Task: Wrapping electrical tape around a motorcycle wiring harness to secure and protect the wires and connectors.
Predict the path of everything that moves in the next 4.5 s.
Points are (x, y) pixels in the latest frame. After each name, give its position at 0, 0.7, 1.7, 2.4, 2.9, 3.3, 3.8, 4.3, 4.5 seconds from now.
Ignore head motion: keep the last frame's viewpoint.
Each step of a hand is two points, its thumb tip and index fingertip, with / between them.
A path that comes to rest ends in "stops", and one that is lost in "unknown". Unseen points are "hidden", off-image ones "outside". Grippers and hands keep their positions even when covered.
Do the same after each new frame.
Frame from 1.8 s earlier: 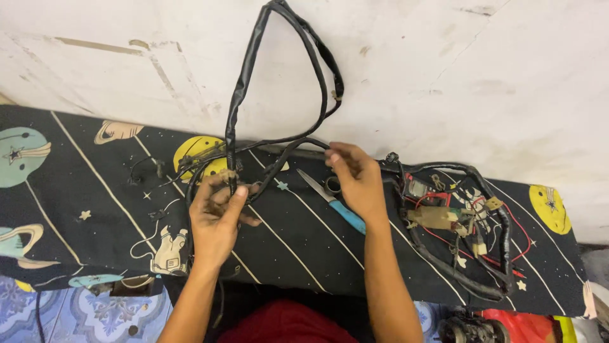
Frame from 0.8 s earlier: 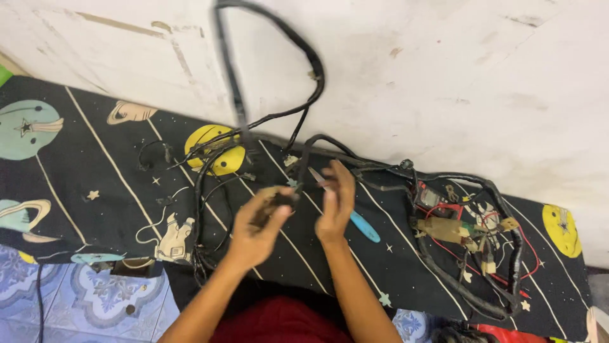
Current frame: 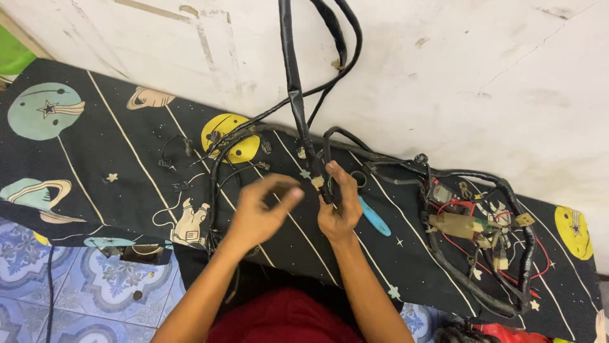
black motorcycle wiring harness: (314, 162) (317, 159) (294, 154) (317, 151) (314, 159) (312, 163) (303, 171) (399, 179) (309, 148)
left hand: (301, 192)/(300, 186) (259, 128)/(258, 121) (108, 54)/(91, 47) (150, 55)/(132, 71) (186, 13)/(155, 21) (262, 26)/(226, 39) (453, 157)/(409, 113) (335, 187)/(337, 194) (280, 147)/(298, 128)
right hand: (324, 194)/(343, 168) (332, 190)/(347, 170) (304, 194)/(308, 175) (314, 191)/(303, 181) (265, 290)/(274, 281) (247, 255)/(260, 255) (205, 178)/(198, 160) (242, 165)/(236, 153) (254, 182)/(252, 158)

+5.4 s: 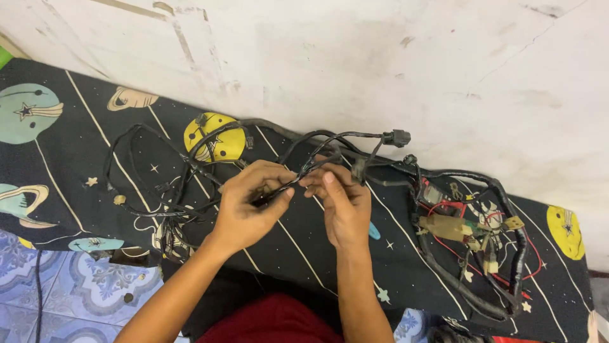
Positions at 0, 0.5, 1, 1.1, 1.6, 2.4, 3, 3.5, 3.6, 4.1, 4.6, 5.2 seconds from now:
black motorcycle wiring harness: (309, 167) (311, 172) (325, 173) (324, 172) (351, 183) (349, 185) (337, 182) (335, 181) (332, 181) (333, 172) (333, 176) (338, 167)
left hand: (294, 192)/(292, 173) (294, 194)/(296, 185) (302, 191)/(305, 208) (300, 192)/(303, 210) (311, 199)/(322, 170) (315, 151)/(328, 158) (318, 137)/(340, 139) (321, 128)/(338, 140) (314, 128)/(334, 138) (297, 123)/(326, 132) (329, 144)/(311, 166) (338, 172)/(330, 175)
right hand: (325, 177)/(318, 167) (331, 184)/(322, 181) (336, 181)/(331, 174) (339, 180)/(331, 169) (349, 186)/(339, 176) (352, 194)/(342, 189) (350, 192)/(334, 191) (350, 192)/(334, 190) (348, 193)/(333, 186) (352, 188)/(349, 168) (351, 187)/(347, 170) (347, 164)/(345, 150)

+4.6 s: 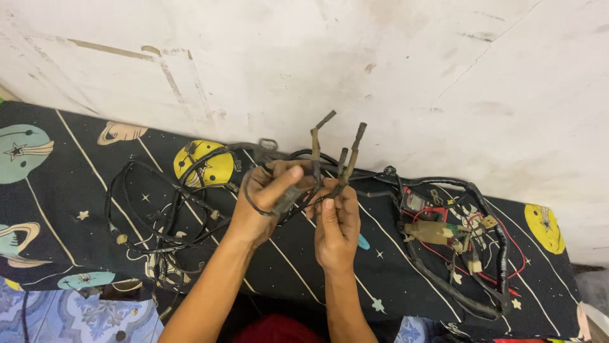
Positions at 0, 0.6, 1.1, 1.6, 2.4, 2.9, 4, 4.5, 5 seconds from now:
black motorcycle wiring harness: (312, 191) (316, 183) (289, 162) (290, 169) (308, 191) (311, 207) (313, 204) (312, 188) (307, 199)
roll of black electrical tape: hidden hidden (332, 196) (338, 196) (347, 179) (336, 187) (345, 184) (378, 169) (376, 166)
left hand: (304, 162)/(290, 183) (315, 187)/(309, 191) (300, 165)/(278, 171) (295, 170)/(266, 175) (305, 199)/(295, 200) (294, 215)/(299, 220) (296, 217)/(277, 229) (281, 213)/(303, 178) (285, 216)/(304, 195)
right hand: (330, 199)/(325, 184) (324, 179)/(322, 166) (348, 189)/(344, 179) (335, 199)/(334, 194) (344, 183)/(342, 185) (341, 186)/(333, 186) (321, 192)/(341, 180) (350, 175)/(373, 171) (355, 174)/(377, 172)

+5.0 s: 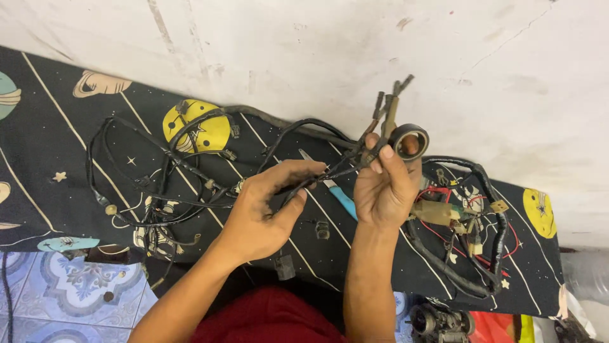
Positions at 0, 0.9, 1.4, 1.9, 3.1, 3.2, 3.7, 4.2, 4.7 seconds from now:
black motorcycle wiring harness: (328, 174) (330, 185) (319, 169) (327, 172) (352, 132) stops
roll of black electrical tape: (409, 142) (427, 166) (413, 157) (419, 163) (389, 196) (385, 195) (375, 202) (371, 191) (377, 191)
left hand: (302, 193)/(326, 171) (317, 203)/(331, 156) (289, 196)/(297, 151) (323, 196)/(312, 152) (373, 224)/(385, 191) (368, 222)/(378, 191) (356, 210)/(359, 198) (349, 190)/(345, 179) (351, 192)/(360, 166)
right hand: (381, 150)/(408, 148) (392, 169)/(418, 165) (378, 159)/(401, 152) (368, 159)/(414, 149) (375, 222)/(370, 209) (372, 219)/(365, 207) (362, 225)/(354, 213) (360, 214)/(354, 201) (358, 211)/(373, 201)

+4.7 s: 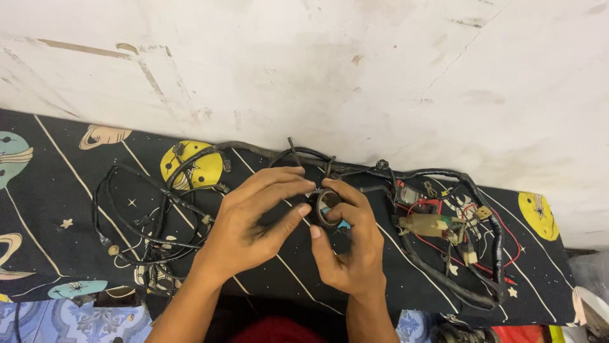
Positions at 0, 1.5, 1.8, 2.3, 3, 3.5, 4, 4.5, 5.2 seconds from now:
black motorcycle wiring harness: (309, 157) (309, 157) (304, 176) (287, 185) (277, 214) (278, 206) (283, 190) (285, 192) (292, 197)
roll of black electrical tape: (327, 207) (347, 185) (370, 188) (320, 213) (315, 230) (320, 217) (317, 214) (310, 209) (322, 208)
left hand: (307, 210)/(313, 186) (306, 181)/(314, 164) (305, 202)/(308, 195) (258, 169)/(270, 177) (236, 189)/(235, 223) (270, 219)/(279, 196) (280, 198)/(289, 191) (281, 202)/(283, 166) (288, 213)/(298, 184)
right hand: (317, 226)/(329, 216) (339, 176)/(335, 174) (363, 178)/(358, 180) (310, 209)/(309, 210) (313, 217)/(311, 220) (325, 206)/(321, 207) (316, 207)/(313, 209) (297, 194)/(295, 198) (299, 202)/(303, 200)

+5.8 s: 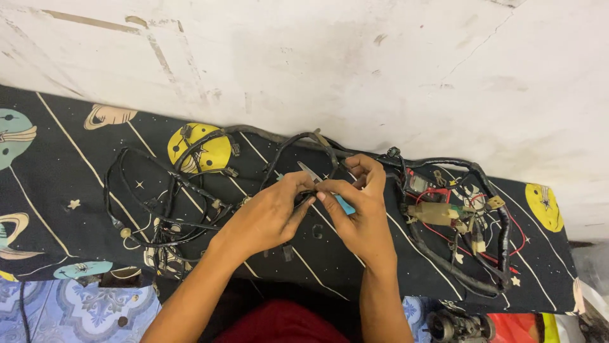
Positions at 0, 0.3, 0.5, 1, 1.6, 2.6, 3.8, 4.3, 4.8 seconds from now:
black motorcycle wiring harness: (312, 192) (313, 200) (312, 204) (310, 207) (304, 204) (304, 185) (316, 162) (306, 164) (309, 168)
roll of black electrical tape: (322, 205) (322, 211) (320, 217) (323, 214) (316, 190) (322, 195) (329, 181) (319, 184) (319, 190)
left hand: (306, 203)/(312, 177) (307, 207)/(313, 188) (307, 210)/(313, 191) (312, 219)/(318, 197) (313, 217)/(309, 187) (306, 195)/(311, 178) (310, 171)/(313, 158) (300, 174)/(304, 166) (307, 174)/(306, 166)
right hand: (321, 192)/(319, 189) (324, 204)/(319, 203) (324, 207)/(318, 208) (324, 198)/(311, 197) (318, 193)/(319, 174) (313, 203)/(321, 180) (321, 169)/(319, 167) (315, 169)/(312, 169) (314, 173)/(312, 175)

